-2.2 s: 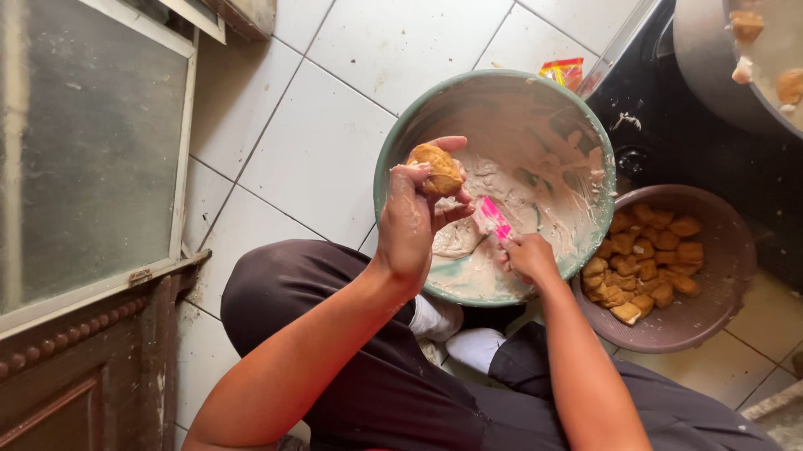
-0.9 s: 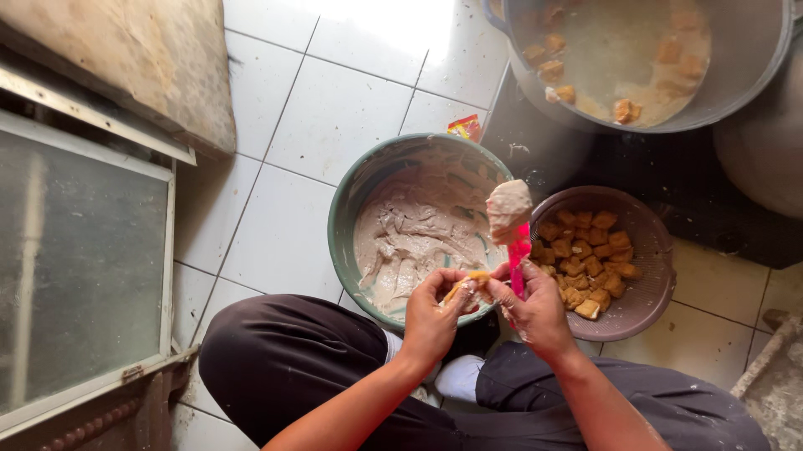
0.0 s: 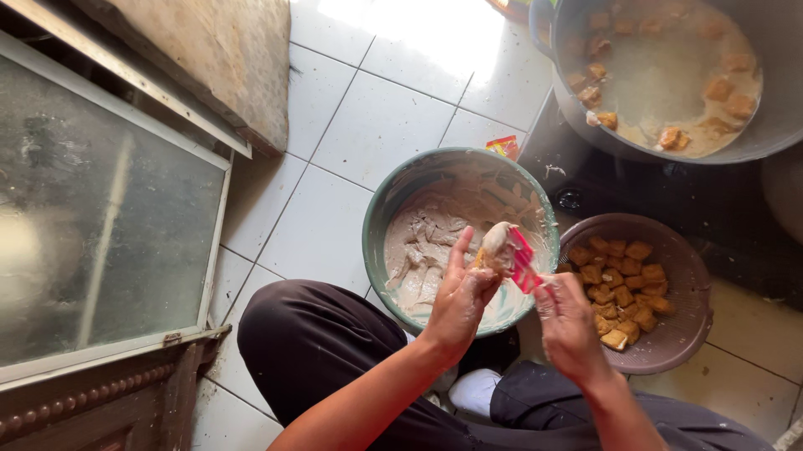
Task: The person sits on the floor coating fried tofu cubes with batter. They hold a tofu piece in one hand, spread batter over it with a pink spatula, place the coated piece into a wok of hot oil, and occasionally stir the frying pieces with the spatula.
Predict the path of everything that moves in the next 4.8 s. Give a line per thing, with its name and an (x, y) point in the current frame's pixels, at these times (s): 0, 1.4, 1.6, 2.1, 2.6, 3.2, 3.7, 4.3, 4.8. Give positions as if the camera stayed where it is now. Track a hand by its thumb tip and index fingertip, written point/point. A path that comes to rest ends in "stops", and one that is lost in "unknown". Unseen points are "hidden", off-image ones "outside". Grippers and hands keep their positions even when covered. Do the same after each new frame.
pink spatula: (523, 266) (655, 289) (730, 298) (645, 297) (630, 242) (484, 254) (452, 237) (505, 240) (517, 262)
fried tofu cube: (491, 252) (540, 177) (608, 101) hidden hidden hidden hidden hidden hidden
fried tofu cube: hidden hidden hidden hidden (560, 238) (416, 233) (410, 222) (436, 228) (466, 234)
left hand: (486, 271)/(473, 228) (548, 188)/(543, 138) (629, 109)/(596, 36) (498, 233)/(506, 187) (472, 246)/(477, 236) (411, 229)/(419, 214) (400, 224)/(393, 219) (433, 233)/(428, 210) (457, 258)/(464, 211)
right hand: (541, 285)/(532, 279) (651, 316)/(619, 299) (690, 320)/(680, 307) (599, 281)/(618, 296) (567, 250)/(592, 260) (487, 271)/(483, 273) (447, 239)/(442, 238) (516, 264)/(514, 274) (536, 279)/(536, 274)

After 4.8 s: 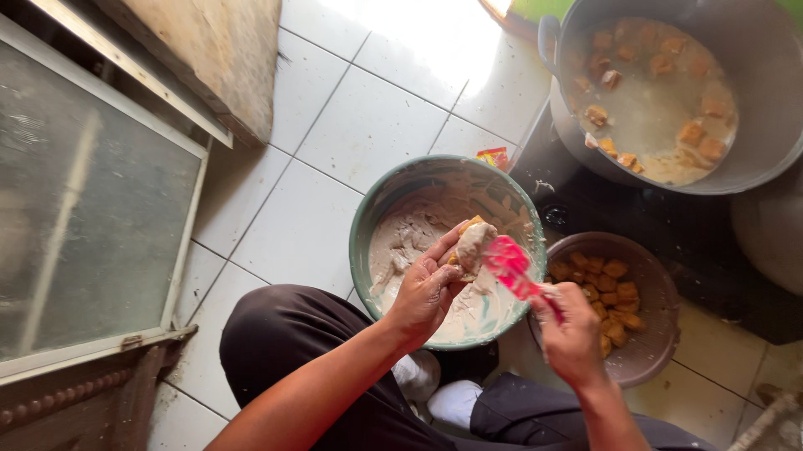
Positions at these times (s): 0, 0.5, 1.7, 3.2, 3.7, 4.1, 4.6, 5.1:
pink spatula: (517, 276) (455, 290) (506, 271) (478, 297) (490, 301) (497, 298) (494, 299) (487, 300)
fried tofu cube: (470, 246) (442, 227) (473, 254) (472, 237) (527, 217) (467, 231) (508, 240) (546, 201)
left hand: (462, 270)/(469, 222) (420, 261)/(436, 202) (463, 288)/(471, 227) (486, 255)/(483, 223) (525, 215)/(529, 209) (459, 243)/(472, 229) (506, 259)/(522, 228) (543, 218)/(582, 164)
right hand: (535, 294)/(535, 289) (472, 310)/(475, 307) (517, 304)/(512, 300) (483, 320)/(489, 321) (479, 332)/(480, 327) (480, 336)/(482, 329) (480, 328)/(484, 327) (475, 324)/(479, 327)

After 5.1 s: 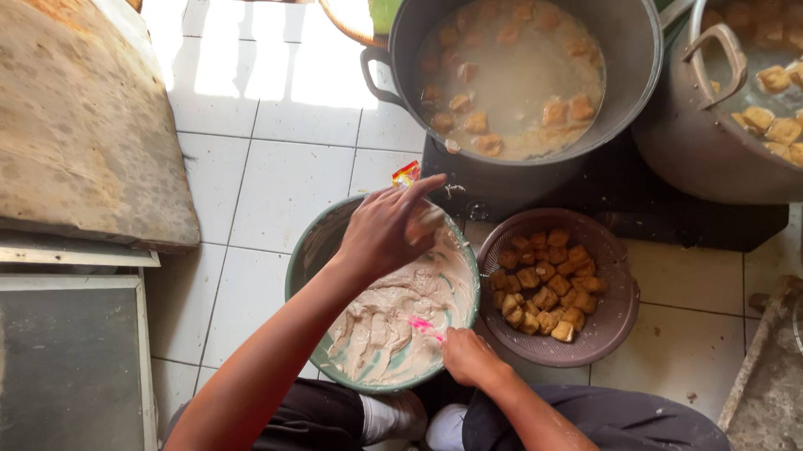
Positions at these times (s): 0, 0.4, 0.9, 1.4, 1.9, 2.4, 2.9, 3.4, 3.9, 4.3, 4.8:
pink spatula: (425, 327) (451, 305) (445, 329) (444, 339) (444, 339) (431, 333) (428, 290) (378, 280) (395, 281) (420, 308) (437, 310)
fried tofu cube: (423, 223) (484, 125) hidden hidden hidden hidden hidden hidden hidden hidden hidden
fried tofu cube: hidden hidden hidden (533, 311) (483, 288) (341, 307) (307, 308) (308, 314) (340, 294) (385, 304) (390, 312)
left hand: (429, 238)/(437, 177) (496, 134)/(503, 57) (371, 262)/(371, 213) (399, 364)/(394, 313) (438, 342)/(432, 308) (339, 309)/(349, 293) (306, 309)/(311, 309) (306, 308)/(303, 304) (331, 305)/(335, 278) (369, 315)/(381, 280) (384, 346)/(384, 284)
right hand: (444, 343)/(452, 342) (464, 334)/(460, 337) (461, 351)/(459, 334) (517, 320)/(522, 305) (483, 311)/(493, 298) (445, 330)/(439, 312) (436, 295)/(441, 298) (383, 288)/(382, 284) (421, 301)/(420, 297) (443, 322)/(438, 309) (461, 327)/(450, 322)

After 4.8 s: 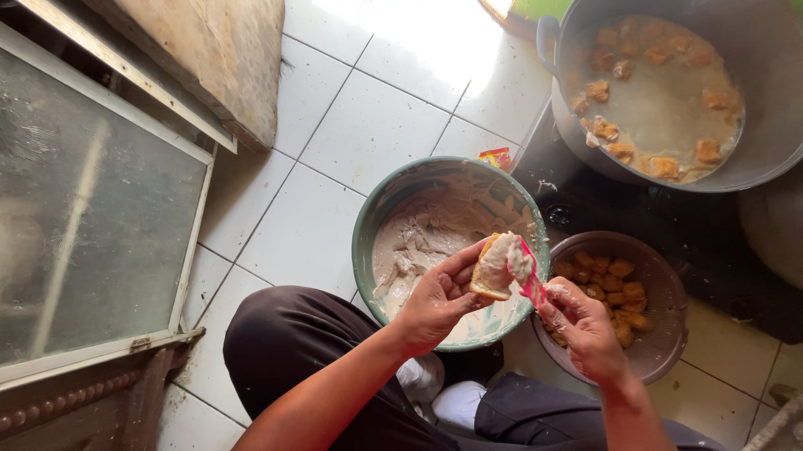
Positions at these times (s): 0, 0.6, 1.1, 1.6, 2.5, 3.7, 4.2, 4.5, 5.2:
pink spatula: (531, 282) (520, 301) (479, 287) (514, 307) (514, 307) (480, 298) (439, 285) (442, 262) (505, 270)
fried tofu cube: (497, 266) (474, 265) (493, 215) (621, 140) hidden hidden hidden hidden hidden
fried tofu cube: hidden hidden hidden hidden hidden (403, 252) (393, 248) (388, 243) (477, 302)
left hand: (487, 293)/(493, 240) (487, 291)/(483, 249) (500, 233)/(497, 191) (606, 155)/(640, 97) (450, 281)/(459, 243) (390, 243)/(409, 229) (387, 255)/(391, 224) (387, 247)/(388, 226) (476, 304)/(478, 302)
right hand: (542, 307)/(530, 300) (534, 320)/(521, 307) (495, 310)/(496, 302) (558, 294)/(561, 284) (583, 306)/(591, 304) (505, 302)/(507, 298) (444, 288)/(440, 288) (461, 279)/(455, 281) (492, 309)/(498, 289)

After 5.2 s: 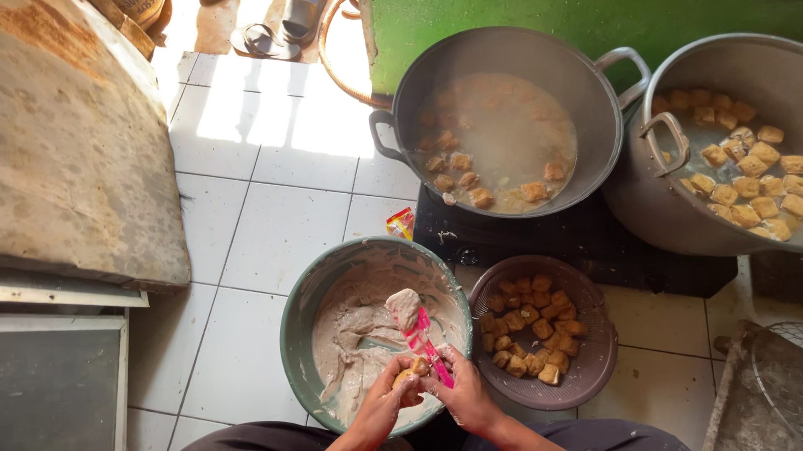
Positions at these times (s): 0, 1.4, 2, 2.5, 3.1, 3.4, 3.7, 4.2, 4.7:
pink spatula: (419, 336) (467, 302) (474, 298) (466, 300) (465, 307) (461, 314) (452, 323) (443, 320) (446, 326)
fried tofu cube: (413, 372) (444, 278) (457, 286) (447, 294) (444, 301) (440, 307) (431, 317) (422, 317) (424, 323)
left hand: (411, 374)/(414, 371) (432, 275)/(439, 274) (449, 299)/(455, 272) (439, 304)/(444, 280) (437, 313)/(441, 290) (433, 321)/(437, 296) (421, 328)/(429, 305) (412, 330)/(419, 305) (413, 331)/(422, 309)
right hand: (419, 379)/(423, 355) (479, 321)/(469, 331) (485, 321)/(468, 319) (479, 324)/(460, 322) (478, 329)/(461, 330) (475, 334)/(458, 335) (468, 342)/(454, 341) (455, 339)/(442, 339) (460, 346)/(446, 344)

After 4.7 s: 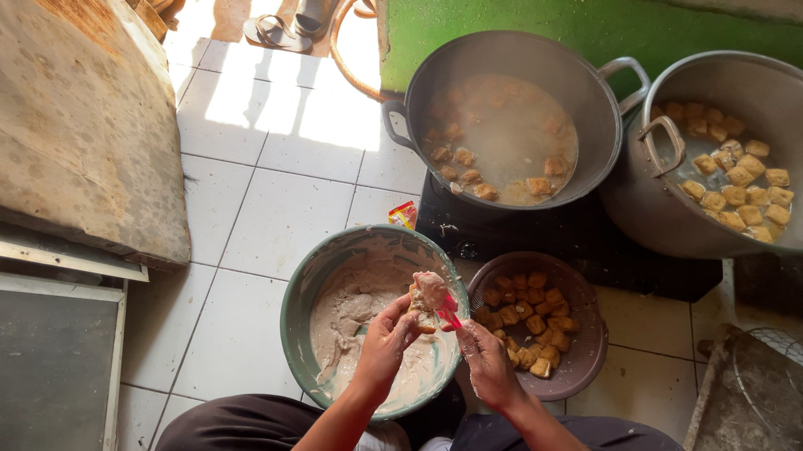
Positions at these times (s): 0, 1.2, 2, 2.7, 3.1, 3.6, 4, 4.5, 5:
pink spatula: (447, 309) (477, 290) (564, 174) (538, 188) (531, 195) (538, 183) (490, 169) (478, 169) (483, 134)
fried tofu cube: (425, 306) (381, 285) (405, 292) (426, 311) (424, 311) (423, 309) (422, 312) (418, 317) (419, 319)
left hand: (415, 313)/(424, 293) (368, 296)/(381, 275) (391, 298)/(401, 281) (407, 310)/(423, 299) (405, 310)/(421, 299) (404, 309)/(420, 298) (403, 313)/(418, 301) (400, 316)/(412, 307) (401, 319)/(412, 310)
right hand: (460, 329)/(445, 328) (498, 318)/(490, 317) (589, 178)/(592, 179) (563, 186)/(564, 189) (558, 194)/(562, 193) (561, 182)/(565, 181) (509, 171)/(515, 174) (505, 174)/(506, 174) (509, 158)/(504, 151)

